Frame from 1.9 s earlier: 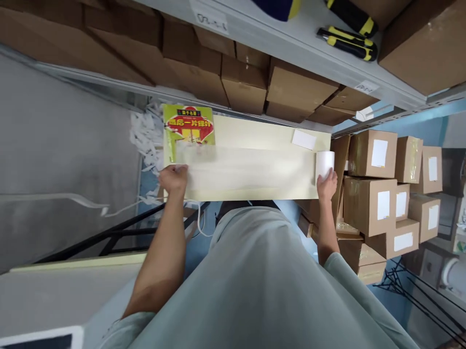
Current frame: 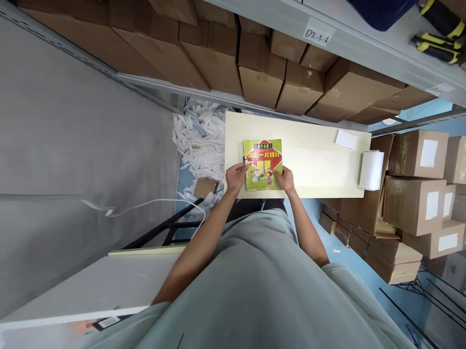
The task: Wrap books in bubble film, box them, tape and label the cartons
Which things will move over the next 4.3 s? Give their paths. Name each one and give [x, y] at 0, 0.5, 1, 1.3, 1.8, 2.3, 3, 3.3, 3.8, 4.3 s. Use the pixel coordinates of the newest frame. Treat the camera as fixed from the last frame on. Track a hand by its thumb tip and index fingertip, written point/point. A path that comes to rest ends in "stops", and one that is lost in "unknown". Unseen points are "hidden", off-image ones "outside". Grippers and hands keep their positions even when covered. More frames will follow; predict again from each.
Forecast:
yellow-green picture book: [263, 164] [260, 163] [268, 161] [285, 160] [289, 162] stops
sheet of bubble film: [288, 167] [264, 166] [270, 164] [287, 162] stops
yellow and black utility knife: [437, 49] [437, 49] [437, 49] [437, 49] [437, 49] [437, 49] [416, 73] [377, 107] [319, 156] [317, 156]
left hand: [248, 165]/[247, 164] [239, 165]/[238, 165] [260, 168]/[260, 168] [295, 168]/[294, 168] [306, 168]/[310, 171] [320, 158]/[325, 155] [366, 111]/[369, 107] [314, 151]/[316, 149] [308, 154]/[310, 152] [308, 154]/[310, 151]
right hand: [274, 170]/[275, 172] [273, 170]/[276, 166] [255, 184]/[261, 170] [288, 181]/[286, 176] [307, 178]/[305, 176] [343, 163]/[339, 160] [425, 74]/[419, 61] [376, 113]/[368, 112] [318, 161]/[319, 155] [321, 164]/[317, 156]

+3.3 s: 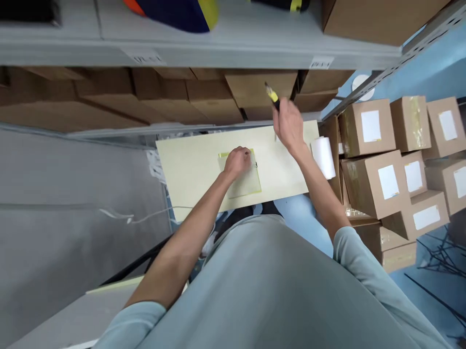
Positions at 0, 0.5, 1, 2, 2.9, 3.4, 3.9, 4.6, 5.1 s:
yellow-green picture book: [240, 174] [240, 174] [240, 174] [240, 174] [240, 174] [241, 173] [238, 172] [163, 140] [150, 129]
sheet of bubble film: [240, 176] [240, 176] [240, 176] [240, 176] [240, 176] [240, 175] [238, 175] [157, 144] [146, 137]
yellow and black utility knife: [275, 98] [263, 159] [263, 159] [274, 201] [267, 20] [283, 25] stops
left hand: [248, 157]/[252, 155] [255, 160]/[256, 157] [255, 159]/[256, 156] [258, 161]/[258, 156] [220, 93]/[226, 86] [225, 185]/[222, 183] [226, 179]/[218, 182] [122, 156]/[124, 153] [104, 158]/[146, 155]
right hand: [273, 106]/[273, 105] [262, 165]/[264, 158] [267, 167]/[265, 159] [280, 210]/[276, 199] [275, 29]/[259, 10] [253, 186]/[247, 183] [253, 183]/[253, 177] [141, 145]/[179, 153] [151, 191]/[139, 171]

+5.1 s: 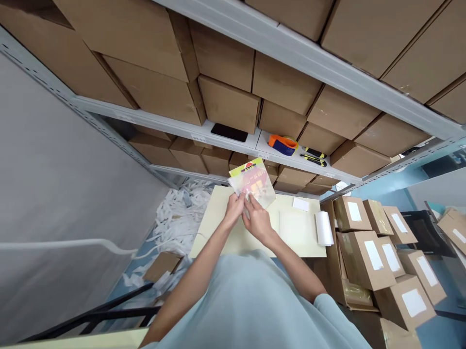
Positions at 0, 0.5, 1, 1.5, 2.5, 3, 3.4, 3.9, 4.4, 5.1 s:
yellow-green picture book: [252, 182] [245, 201] [232, 210] hidden [231, 205] stops
sheet of bubble film: [252, 185] [242, 204] [230, 211] hidden [231, 206] stops
brown cardboard carton with white label: hidden hidden hidden hidden hidden hidden hidden hidden [256, 277] [276, 222]
left hand: [249, 189]/[249, 193] [228, 197]/[232, 203] [216, 204]/[216, 206] unknown
right hand: [245, 210]/[243, 199] [256, 202]/[258, 202] [242, 210]/[242, 212] [242, 211]/[244, 209] outside unknown

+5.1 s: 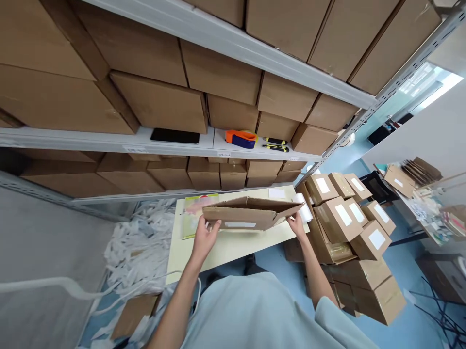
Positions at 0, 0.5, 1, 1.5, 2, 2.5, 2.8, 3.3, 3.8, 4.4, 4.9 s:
brown cardboard carton with white label: [251, 213] [265, 211] stops
right hand: [287, 217]/[287, 210] [285, 208]/[282, 205] [291, 207]/[287, 208] [281, 195]/[282, 188] [279, 198]/[276, 201] [280, 205]/[280, 206] [280, 206]/[280, 208] [281, 205]/[280, 208] [279, 203]/[279, 206] stops

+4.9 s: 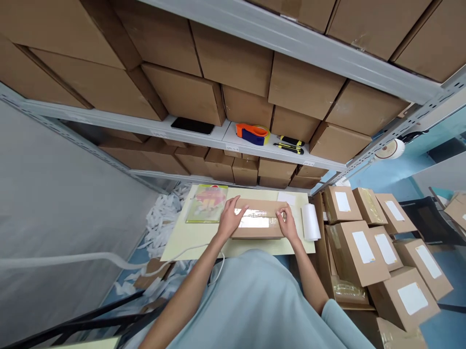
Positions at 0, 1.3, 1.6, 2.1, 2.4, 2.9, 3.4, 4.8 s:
brown cardboard carton with white label: [258, 219] [250, 212] stops
orange and blue tape dispenser: [253, 135] [245, 136] [261, 161] [271, 188] [263, 212] [271, 223] [272, 226] [271, 234]
left hand: [246, 203]/[241, 194] [238, 161]/[240, 156] [247, 186]/[248, 180] [258, 209]/[261, 207] [243, 204]/[249, 195] [245, 230]/[256, 226] [241, 241]/[254, 243] [243, 243]/[254, 229]
right hand: [278, 210]/[279, 212] [250, 144]/[249, 134] [257, 176]/[260, 169] [267, 201]/[264, 193] [263, 230]/[266, 219] [273, 240]/[272, 230] [275, 239]/[273, 237] [267, 254]/[269, 242]

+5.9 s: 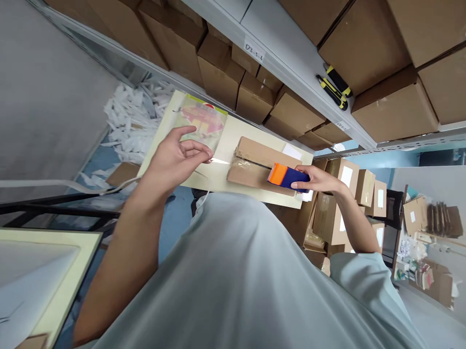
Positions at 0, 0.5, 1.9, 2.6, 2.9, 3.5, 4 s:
brown cardboard carton with white label: [261, 167] [261, 167] [283, 171] [288, 172] [287, 175] [274, 177] [274, 177]
orange and blue tape dispenser: [288, 177] [282, 173] [329, 189] [325, 189] [323, 162] [316, 88] [299, 46]
left hand: [212, 154]/[197, 129] [226, 153]/[214, 139] [275, 183]/[267, 152] [279, 183]/[272, 151] [277, 183]/[274, 152] [312, 135]/[320, 101] [282, 122]/[279, 94]
right hand: [289, 186]/[296, 183] [282, 180]/[288, 179] [329, 196]/[328, 196] [323, 193]/[323, 192] unknown

